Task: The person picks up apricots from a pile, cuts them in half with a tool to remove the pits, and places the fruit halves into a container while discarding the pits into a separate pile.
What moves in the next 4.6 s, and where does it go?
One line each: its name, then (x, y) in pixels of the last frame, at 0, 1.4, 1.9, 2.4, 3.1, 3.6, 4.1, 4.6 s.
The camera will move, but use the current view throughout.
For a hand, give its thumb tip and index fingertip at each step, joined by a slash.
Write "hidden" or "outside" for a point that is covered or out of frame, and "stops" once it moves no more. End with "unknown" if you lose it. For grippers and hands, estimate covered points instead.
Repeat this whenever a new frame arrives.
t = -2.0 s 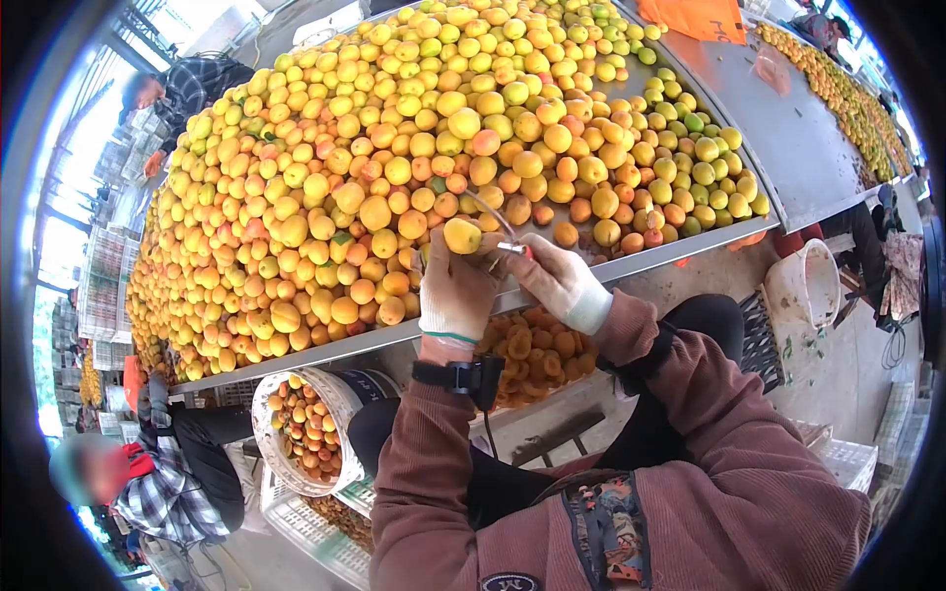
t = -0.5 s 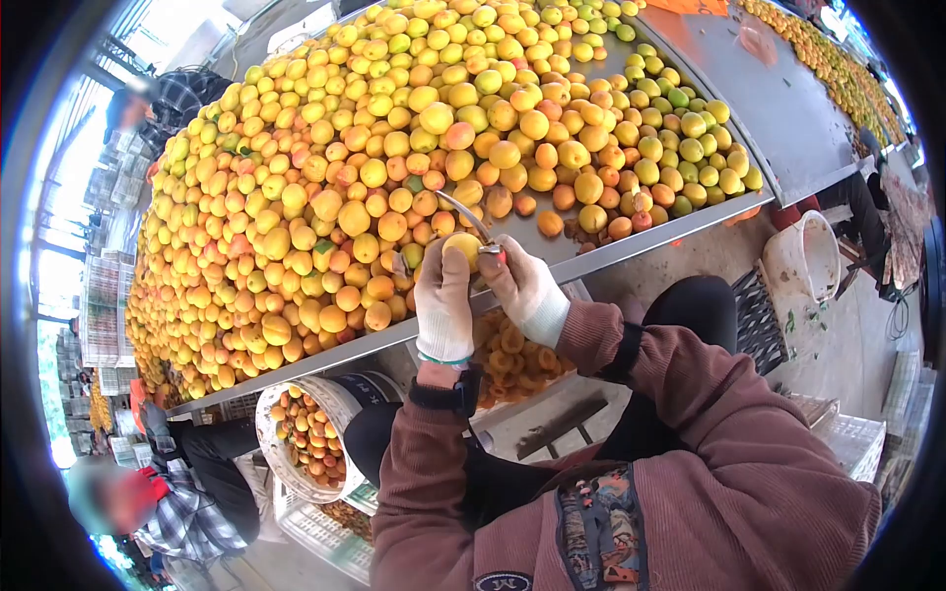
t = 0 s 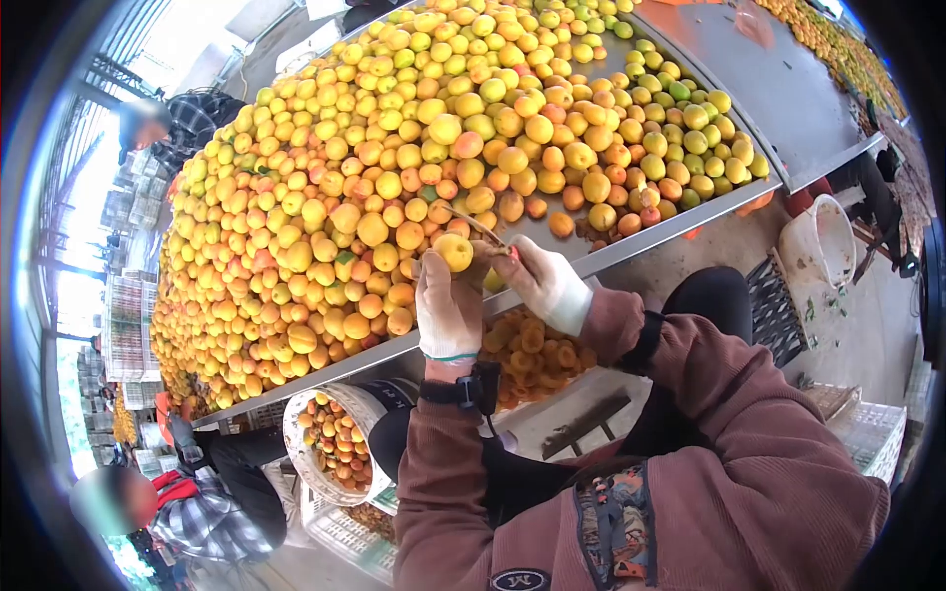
curved knife with red handle: (504, 247) (502, 269) (497, 264) (499, 275) (493, 238) (492, 268) (519, 201) (523, 205)
yellow apricot: (452, 253) (471, 257) (470, 255) (455, 266) hidden hidden (509, 263) (507, 264)
left hand: (429, 252)/(458, 230) (481, 261)/(458, 233) (440, 259)/(452, 234) (464, 272)/(416, 231) (473, 252)/(495, 245) (498, 266)/(518, 267) (474, 248)/(507, 252) (499, 259)/(510, 253)
right hand: (497, 264)/(512, 264) (494, 290)/(512, 279) (492, 287)/(509, 275) (497, 298)/(513, 282) (491, 256)/(511, 250) (497, 263)/(506, 255) (507, 216)/(508, 223) (505, 221)/(505, 226)

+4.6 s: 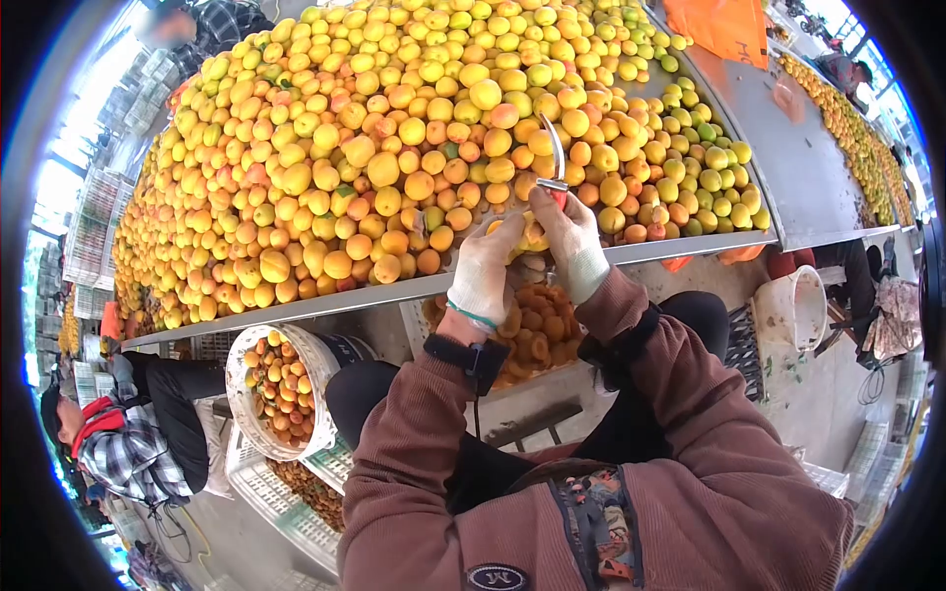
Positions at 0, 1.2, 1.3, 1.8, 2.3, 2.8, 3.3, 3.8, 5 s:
curved knife with red handle: (556, 182) (618, 150) (614, 154) (618, 149) (600, 148) (571, 139) (515, 225) (592, 155) (619, 214)
yellow apricot: (525, 233) (527, 224) (528, 224) (536, 224) (524, 236) (508, 210) (463, 232) (491, 227) hidden
left hand: (521, 226)/(530, 224) (534, 240)/(529, 212) (530, 232)/(531, 211) (526, 222)/(531, 214) (534, 248)/(538, 223) (494, 209)/(492, 193) (487, 233)/(476, 224) (491, 228)/(484, 207) (539, 184)/(522, 170)
right hand: (535, 191)/(530, 197) (591, 133)/(594, 171) (591, 139)/(594, 172) (588, 136)/(592, 172) (565, 140)/(572, 179) (539, 148)/(541, 164) (506, 231)/(508, 218) (569, 164)/(568, 162) (613, 228)/(594, 229)

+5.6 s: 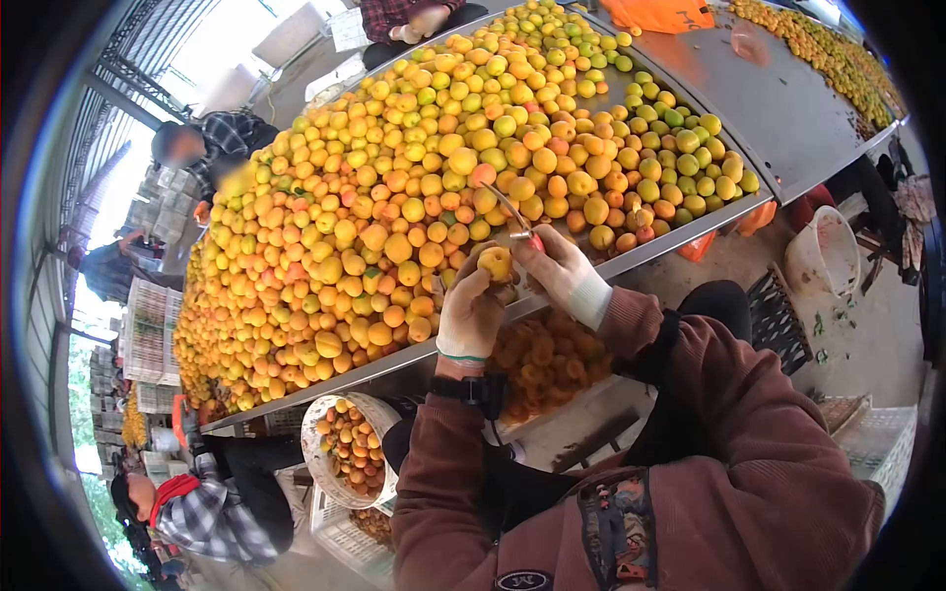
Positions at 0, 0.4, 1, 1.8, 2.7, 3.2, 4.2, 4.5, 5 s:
curved knife with red handle: (528, 233) (513, 233) (510, 248) (502, 261) (499, 263) (496, 270) (495, 262) (504, 264) (496, 278)
yellow-orange apricot: (495, 264) (495, 258) (487, 262) (450, 260) (470, 260) (467, 259) (473, 257) (482, 254) (475, 265)
left hand: (483, 275)/(494, 246) (488, 272)/(496, 249) (469, 261)/(496, 248) (444, 266)/(460, 248) (480, 261)/(464, 237) (453, 257)/(490, 253) (483, 257)/(464, 238) (472, 250)/(486, 247) (453, 261)/(481, 253)
right hand: (518, 250)/(522, 257) (506, 250)/(499, 239) (511, 261)/(504, 269) (502, 273)/(507, 273) (499, 278)/(499, 286) (494, 286)/(494, 274) (495, 278)/(494, 285) (500, 278)/(504, 284) (499, 289)/(503, 275)

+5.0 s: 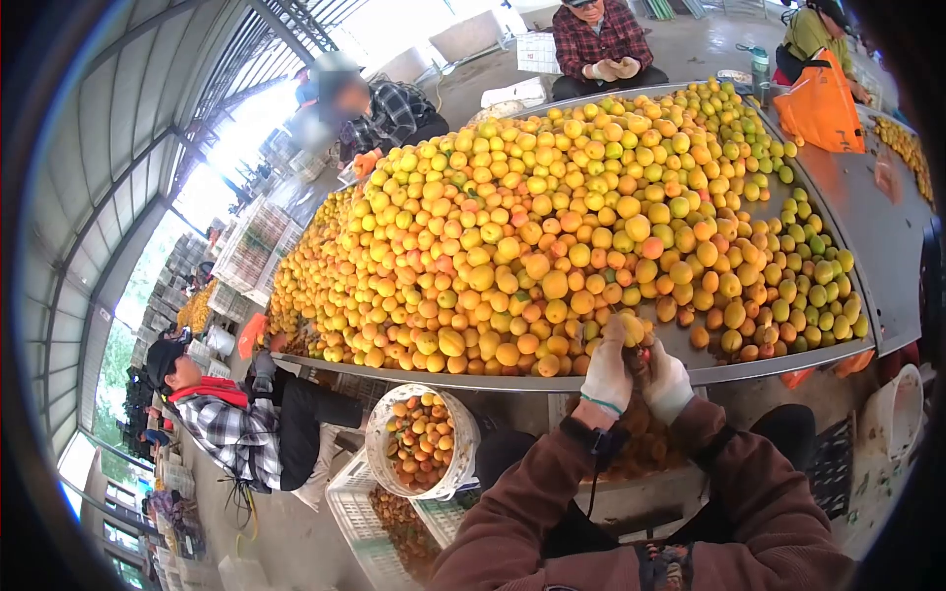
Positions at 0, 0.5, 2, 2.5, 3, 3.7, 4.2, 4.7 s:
curved knife with red handle: (640, 347) (658, 325) (666, 327) (665, 327) (665, 331) (651, 343) (667, 337) (694, 314)
yellow-orange apricot: (630, 329) (613, 330) (642, 335) (636, 342) (636, 343) hidden hidden (643, 378)
left hand: (614, 319)/(638, 321) (606, 322)/(628, 324) (639, 347)/(642, 346) (637, 348)/(631, 351) (637, 351)/(630, 354) (638, 359)/(652, 356) (646, 360)/(663, 363) (633, 347)/(651, 360)
right hand: (640, 358)/(646, 346) (654, 345)/(659, 345) (655, 336)/(652, 338) (651, 332)/(648, 329) (651, 336)/(646, 334) (643, 353)/(648, 355) (655, 365)/(664, 366) (673, 323)/(673, 331)

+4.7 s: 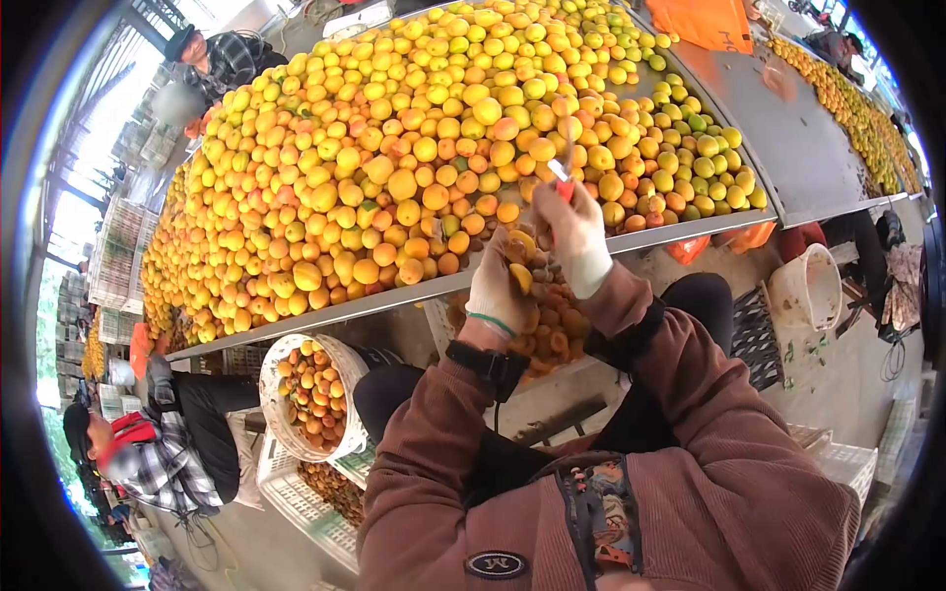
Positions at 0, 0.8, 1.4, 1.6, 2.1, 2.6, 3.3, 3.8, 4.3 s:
curved knife with red handle: (563, 176) (585, 158) (600, 168) (598, 172) (590, 185) (591, 184) (585, 175) (591, 167) (582, 159)
yellow-orange apricot: (519, 262) (528, 263) (537, 258) (539, 257) (538, 280) (537, 284) (529, 278) (539, 277) (529, 283)
left hand: (499, 229)/(523, 241) (519, 236)/(527, 247) (529, 235)/(532, 240) (546, 267)/(531, 244) (524, 244)/(544, 244) (559, 282)/(556, 258) (535, 266)/(541, 246) (556, 273)/(550, 241) (517, 246)/(547, 256)
right hand: (539, 189)/(542, 198) (544, 154)/(555, 196) (578, 149)/(581, 190) (571, 160)/(576, 194) (559, 174)/(569, 206) (559, 174)/(573, 207) (551, 163)/(565, 201) (558, 156)/(575, 192) (538, 166)/(561, 198)

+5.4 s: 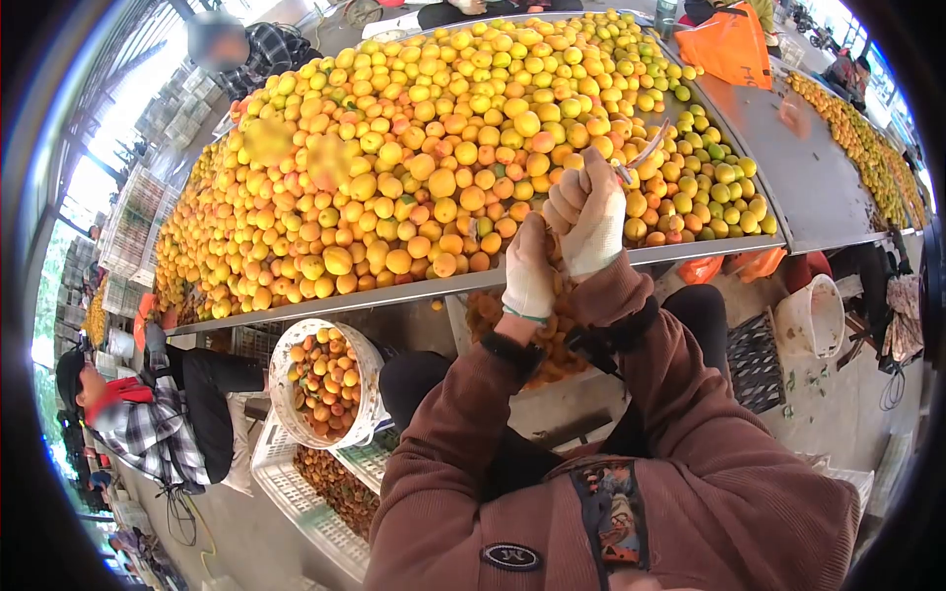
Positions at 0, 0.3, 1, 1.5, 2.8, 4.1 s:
curved knife with red handle: (624, 173) (626, 184) (647, 165) (591, 214) (559, 215) (564, 217)
yellow-orange apricot: (554, 254) (553, 268) (548, 253) (534, 261) hidden hidden
left hand: (539, 225)/(549, 240) (546, 224)/(563, 224) (537, 218)/(553, 233) (531, 233)/(541, 237) (537, 222)/(548, 206) (528, 221)/(547, 227)
right hand: (594, 153)/(596, 192) (597, 161)/(599, 201) (622, 144)/(624, 182) (570, 220)/(578, 211) (549, 231)/(540, 212) (559, 225)/(551, 228)

